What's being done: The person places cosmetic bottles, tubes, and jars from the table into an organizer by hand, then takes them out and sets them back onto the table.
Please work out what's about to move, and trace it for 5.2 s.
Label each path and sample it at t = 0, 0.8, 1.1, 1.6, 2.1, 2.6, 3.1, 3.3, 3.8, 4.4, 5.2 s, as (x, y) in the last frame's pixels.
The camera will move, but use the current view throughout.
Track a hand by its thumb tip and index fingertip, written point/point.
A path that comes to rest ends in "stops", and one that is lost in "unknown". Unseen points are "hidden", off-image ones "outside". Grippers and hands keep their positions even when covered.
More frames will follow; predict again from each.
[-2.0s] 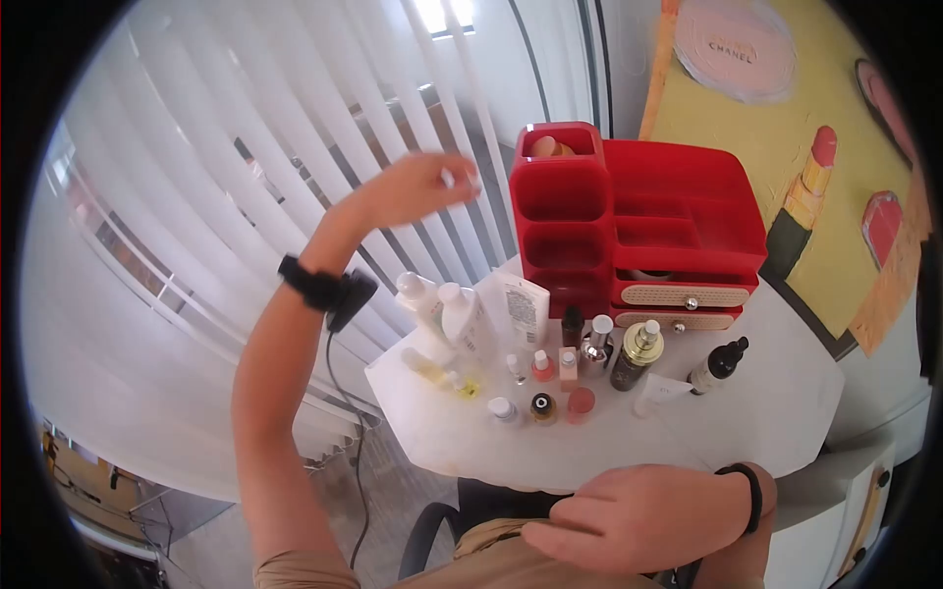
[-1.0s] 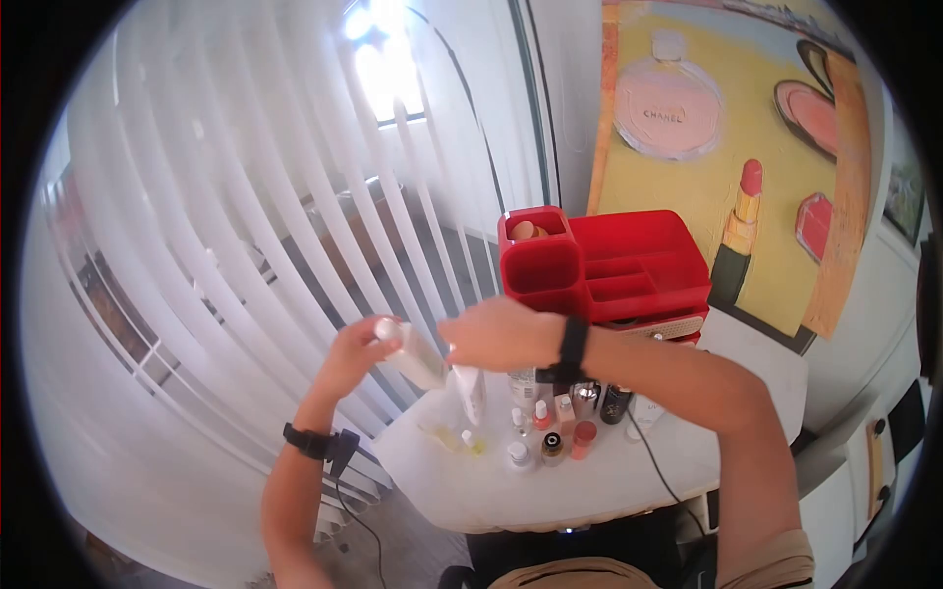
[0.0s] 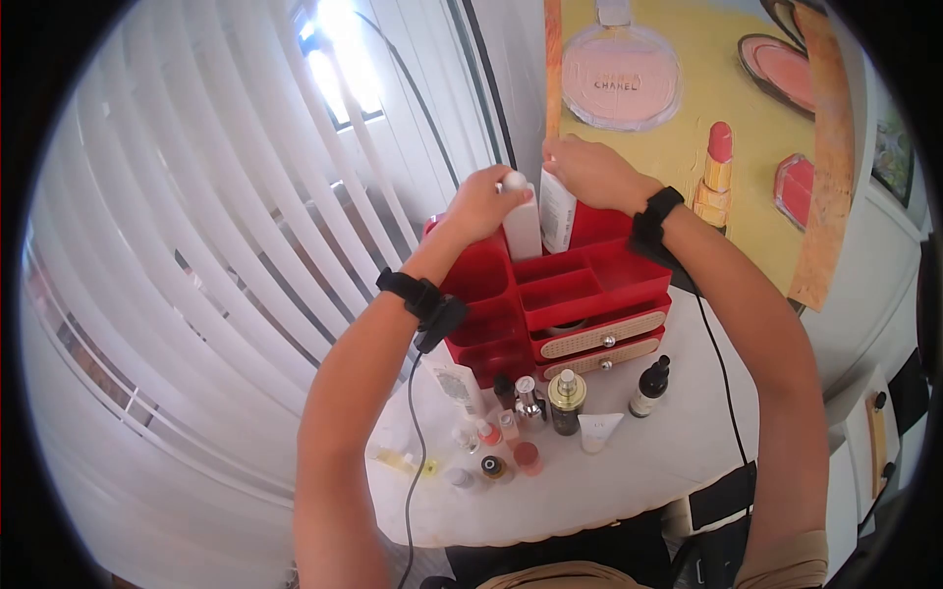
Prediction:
slim white bottle: (557, 209) (538, 222) stops
large white tube with gray print: (460, 389) (460, 389) (460, 389) (460, 389) (438, 372) (486, 163) (586, 209) (585, 207) (573, 205) stops
small white tube: (597, 431) (597, 431) (597, 431) (597, 431) (599, 430) (632, 188) (616, 191) (610, 192) (595, 194) (595, 194) hidden
black dropper bottle with white label: (650, 387) (650, 387) (650, 387) (650, 387) (650, 387) (650, 387) (650, 387) (650, 387) (650, 387) (617, 187) hidden
dark pump bottle with gold top: (566, 402) (566, 402) (566, 402) (566, 402) (566, 402) (566, 402) (566, 402) (566, 402) (564, 407) (572, 380) (613, 205)
left hand: (530, 191)/(515, 187) (519, 397)/(525, 383) (520, 402)/(522, 392) (484, 378)/(483, 346) (417, 347)/(421, 338) (463, 129)/(458, 130) (586, 179)/(579, 176) (579, 184)/(571, 176) (566, 396)/(567, 370) (558, 369)/(560, 350) (619, 152)/(615, 142)
right hand: (547, 161)/(551, 155) (558, 408)/(561, 385) (556, 388)/(566, 370) (583, 400)/(592, 374) (609, 426)/(616, 409) (647, 154)/(644, 163) (588, 167)/(581, 176) (591, 170)/(576, 177) (663, 391)/(653, 351) (614, 181)/(625, 162) (614, 200)/(617, 186)

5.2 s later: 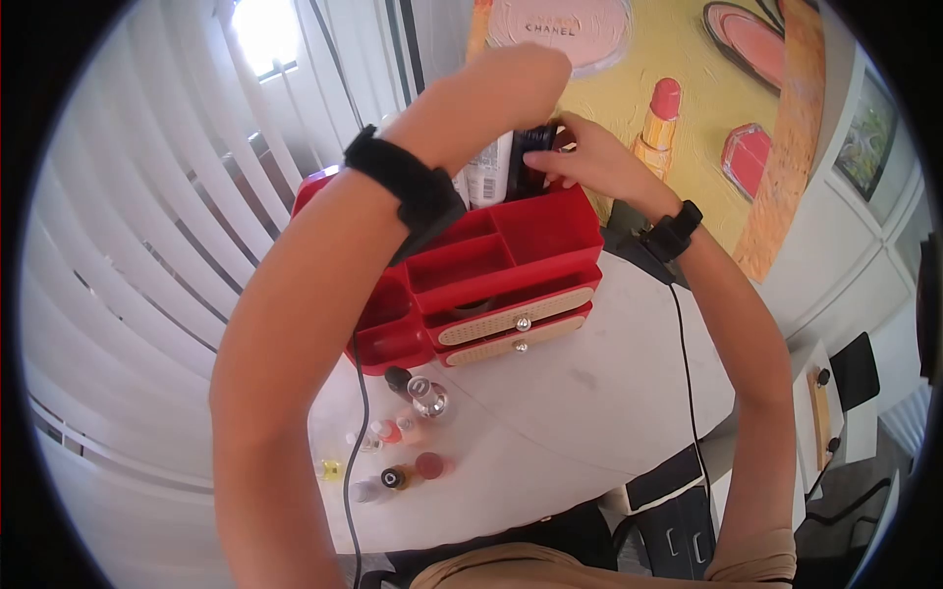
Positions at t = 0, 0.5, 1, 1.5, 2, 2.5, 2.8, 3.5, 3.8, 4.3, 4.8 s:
dark pump bottle with gold top: (532, 159) (526, 134) stops
shiny silver bottle: (427, 398) (427, 398) (433, 390) (518, 173) (508, 183) stops
small dark bottle with black cap: (398, 381) (398, 381) (396, 387) (413, 390) (461, 363) (535, 201) (546, 191) (539, 189) stops
small bottle with gold collar and black cap: (395, 479) (395, 479) (395, 479) (395, 479) (395, 479) (395, 479) (395, 479) (395, 479) (395, 479) (451, 395) (549, 241)
pale pink bottle with silver cap: (411, 427) (411, 427) (411, 427) (411, 427) (411, 427) (411, 427) (411, 427) (411, 427) (411, 427) (418, 432) (602, 190)
left hand: (545, 94)/(541, 82) (474, 90)/(462, 73) (363, 399)/(369, 367) (404, 396)/(412, 375) (447, 402)/(447, 364) (445, 452)/(456, 395) (434, 472)/(434, 461) (528, 230)/(527, 212) (383, 414)/(393, 371) (381, 480)/(390, 462) (521, 243)/(539, 210)
right hand: (533, 153)/(539, 136) (492, 202)/(495, 162) (436, 412)/(437, 384) (504, 176)/(524, 171) (472, 396)/(452, 336) (532, 237)/(531, 179) (545, 196)/(547, 158) (533, 246)/(526, 219) (543, 267)/(538, 218) (422, 449)/(408, 414) (591, 209)/(599, 157)

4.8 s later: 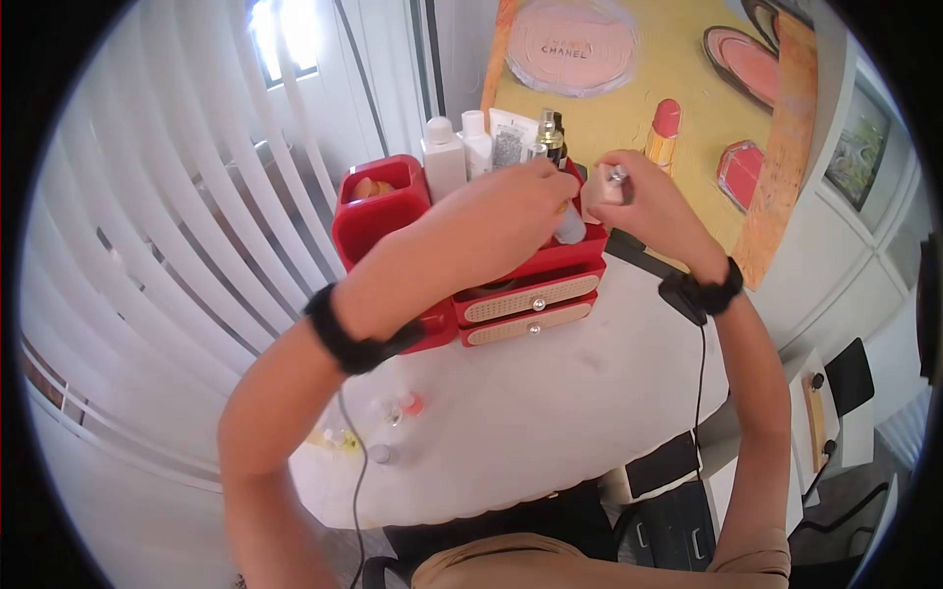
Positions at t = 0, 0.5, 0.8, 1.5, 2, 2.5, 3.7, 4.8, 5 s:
small white pump bottle: (383, 454) (383, 454) (383, 454) (539, 295) (588, 213) (573, 213) stops
clear nail polish with white cap: (389, 412) (389, 412) (389, 412) (389, 412) (389, 412) (383, 413) (440, 223) stops
yellow nail oil with white cap: (345, 439) (345, 439) (345, 439) (345, 439) (345, 439) (345, 439) (345, 439) (504, 238) (505, 235)
flat clear bottle with white label: (318, 437) (318, 437) (318, 437) (318, 437) (318, 437) (318, 437) (318, 437) (468, 238) (459, 246)
left hand: (547, 222)/(561, 197) (558, 215)/(576, 203) (476, 260)/(497, 242) (335, 416)/(340, 394) (331, 417)/(332, 397) (368, 420)/(369, 393) (359, 248)/(360, 227) (475, 188)/(466, 188) (473, 209)/(464, 209)
right hand: (600, 201)/(606, 161) (584, 205)/(581, 171) (550, 329)/(538, 300) (530, 319)/(528, 280) (587, 220)/(591, 201) (410, 410)/(400, 387) (454, 267)/(448, 253) (509, 235)/(508, 229) (514, 228)/(514, 220)

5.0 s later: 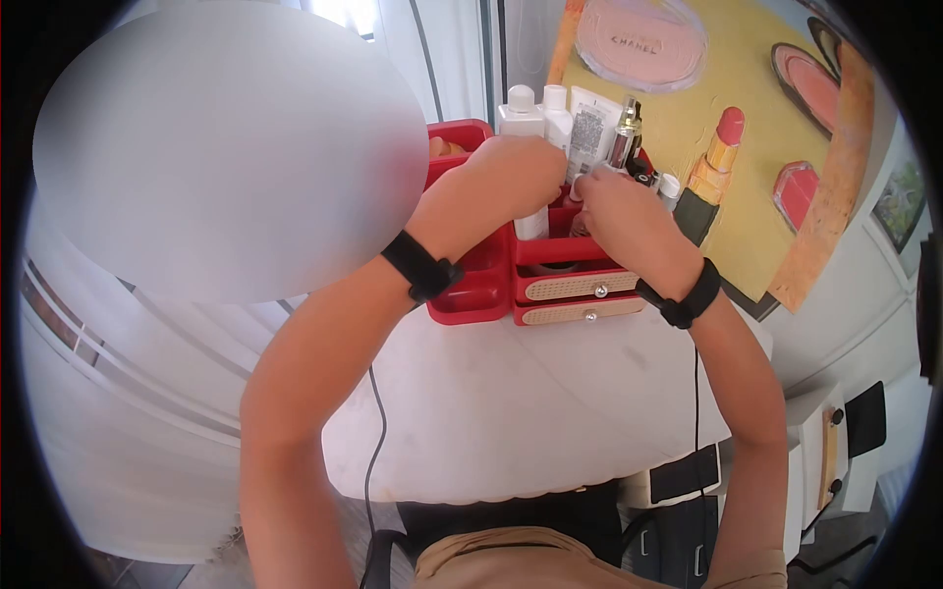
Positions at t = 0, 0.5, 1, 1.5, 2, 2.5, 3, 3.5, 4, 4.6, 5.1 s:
left hand: (551, 183)/(539, 181) (619, 462)/(664, 422) (589, 489)/(639, 447) (482, 494)/(587, 463) (535, 397)/(591, 451) (627, 424)/(607, 406) (434, 432)/(447, 493) (563, 497)/(558, 475) (444, 512)/(513, 450) (368, 490)/(455, 501) (383, 414)/(471, 450)
right hand: (589, 208)/(590, 201) (560, 414)/(538, 386) (519, 430)/(503, 397) (597, 462)/(577, 415) (623, 505)/(599, 443) (483, 509)/(445, 456) (523, 510)/(492, 508) (543, 413)/(511, 441) (709, 408)/(610, 419) (481, 516)/(460, 510) (455, 470)/(451, 448)

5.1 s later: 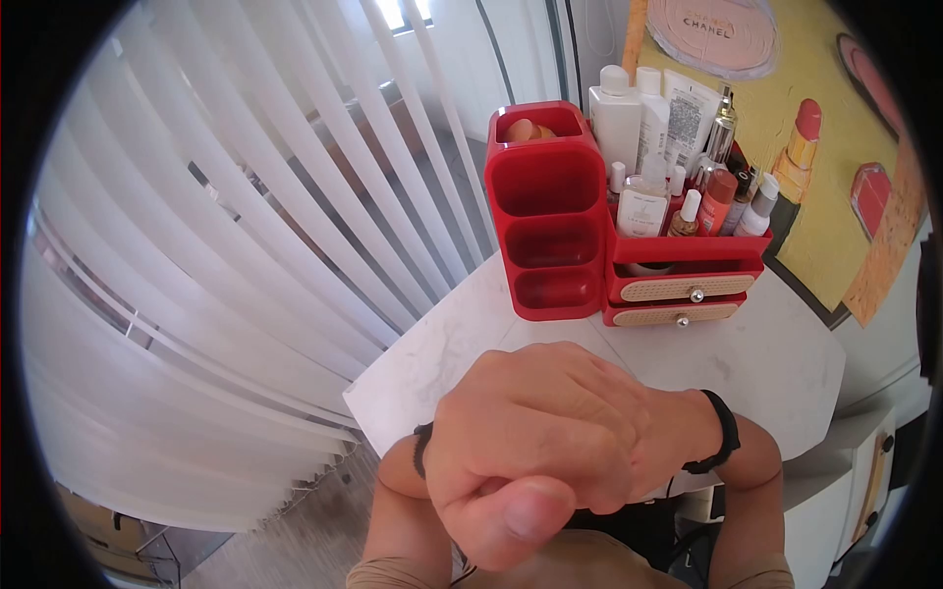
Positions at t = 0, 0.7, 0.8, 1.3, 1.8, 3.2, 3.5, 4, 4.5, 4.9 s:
flat clear bottle with white label: (642, 206) (642, 206) (642, 206) (642, 206) (642, 206) (642, 206) (642, 206) (642, 206) (642, 206) (653, 167)
tan makeup sponge puff: (528, 131) (528, 131) (528, 131) (528, 131) (528, 131) hidden hidden (461, 278) (509, 326) (509, 326)
left hand: (522, 498)/(591, 501) outside/(723, 459) outside/(739, 450) (660, 570)/(791, 440) (681, 546)/(783, 446) (571, 122)/(532, 134) (567, 122)/(531, 126) (452, 262)/(438, 256) (609, 203)/(595, 175) (656, 131)/(643, 118)
right hand: (545, 496)/(543, 472) (570, 547)/(524, 492) (571, 545)/(521, 483) (604, 519)/(554, 472) (592, 507)/(523, 476) outside outside/(579, 586) outside/(568, 571) (555, 569)/(557, 562) (573, 580)/(567, 574)

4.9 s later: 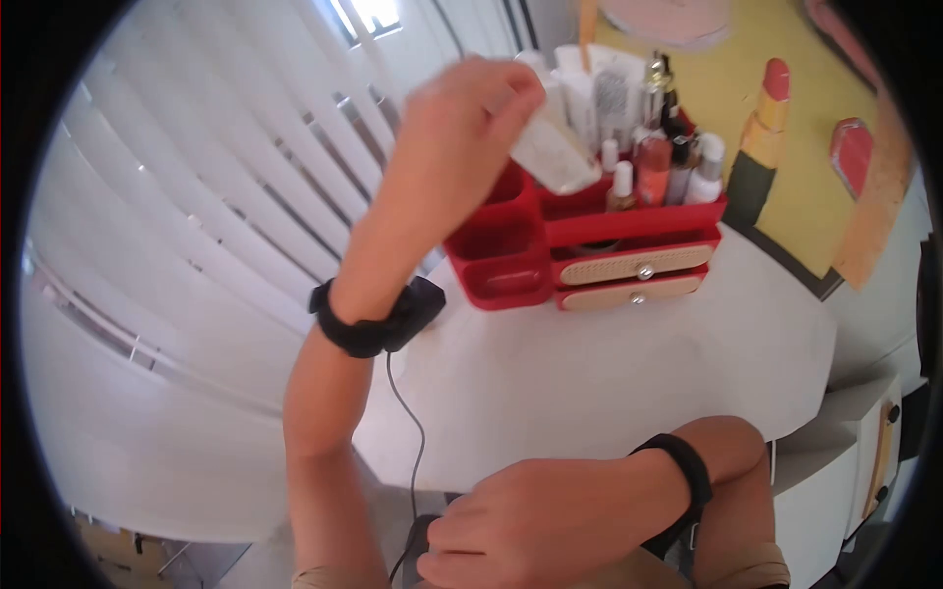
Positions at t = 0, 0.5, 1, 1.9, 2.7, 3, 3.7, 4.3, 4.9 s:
wide white rectangular bottle: (536, 78) (536, 78) (536, 78) (536, 78) (536, 78) (536, 78) (536, 78) (536, 78) (480, 137)
coral nail polish with white cap: (610, 159) (610, 159) (610, 159) (610, 159) (482, 324) stops
yellow nail oil with white cap: (622, 187) (622, 187) (622, 187) (622, 187) (622, 187) (622, 187) (452, 358) (433, 358) (433, 358)
flat clear bottle with white label: (551, 149) (453, 316) stops
left hand: (539, 112)/(532, 102) (450, 295)/(452, 282) (548, 160)/(543, 150) (472, 280)/(483, 249) (463, 328)/(471, 323) (525, 263)/(525, 254) (445, 354)/(446, 343) (543, 408)/(546, 369) (491, 577)/(501, 560)
right hand: (482, 560)/(471, 553) (471, 559)/(466, 551) (487, 560)/(484, 551) (490, 536)/(477, 527) (488, 548)/(491, 538) (488, 538)/(491, 529) (487, 565)/(480, 551) (476, 68)/(479, 45) (449, 66)/(472, 54)

